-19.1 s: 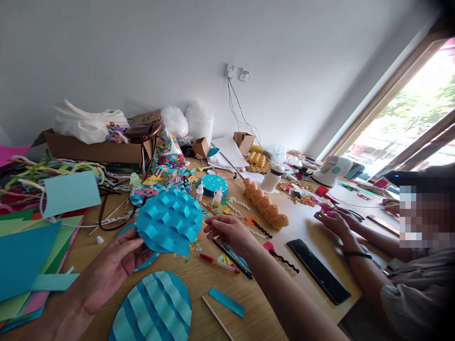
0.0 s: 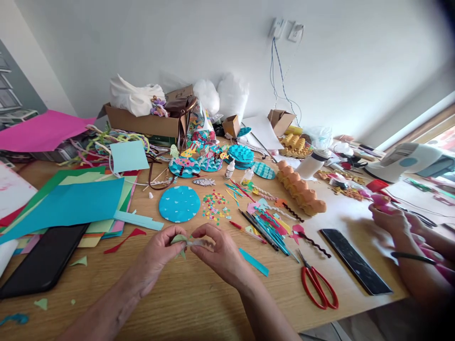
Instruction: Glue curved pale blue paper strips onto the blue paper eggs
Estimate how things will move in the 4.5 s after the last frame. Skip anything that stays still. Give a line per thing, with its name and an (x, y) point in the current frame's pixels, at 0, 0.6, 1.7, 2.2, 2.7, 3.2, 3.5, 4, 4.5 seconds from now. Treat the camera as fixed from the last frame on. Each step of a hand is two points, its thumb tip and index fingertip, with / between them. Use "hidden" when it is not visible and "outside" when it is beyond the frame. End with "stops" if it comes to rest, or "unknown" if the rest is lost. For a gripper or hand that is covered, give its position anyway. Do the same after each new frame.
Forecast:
pale green paper fish with white twisted stem: (181, 241) (183, 237) (179, 238) (185, 234) (180, 237) (179, 236) (179, 240) (179, 254) (179, 252)
left hand: (190, 243)/(187, 244) (186, 244)/(187, 233) (186, 242)/(183, 245) (184, 242)/(186, 237) (186, 241)/(183, 243) (186, 239)/(182, 243) (182, 242)/(182, 244) (164, 246)/(180, 234) (166, 250)/(178, 239)
right hand: (194, 245)/(192, 242) (191, 241)/(192, 245) (188, 242)/(187, 247) (193, 238)/(193, 241) (190, 242)/(189, 245) (191, 243)/(190, 243) (191, 243)/(189, 247) (197, 258)/(189, 264) (196, 255)/(189, 261)

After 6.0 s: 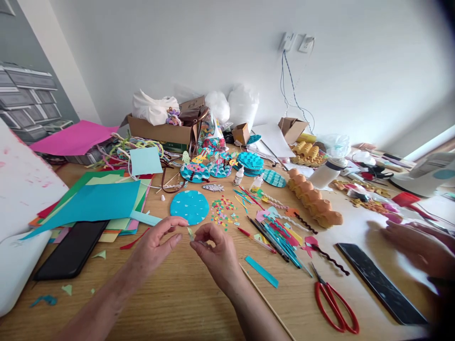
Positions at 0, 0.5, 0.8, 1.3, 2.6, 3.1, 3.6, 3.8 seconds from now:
left hand: (182, 234)/(187, 226) (191, 234)/(192, 234) (190, 233)/(188, 232) (192, 231)/(188, 228) (189, 237)/(191, 232) (194, 238)/(198, 233) (189, 236)/(191, 232) (190, 234)/(190, 232)
right hand: (193, 243)/(196, 241) (196, 238)/(200, 234) (202, 234)/(205, 232) (199, 240)/(198, 245) (201, 242)/(191, 238) (200, 236)/(191, 235) (200, 238)/(193, 239) (197, 243)/(190, 243)

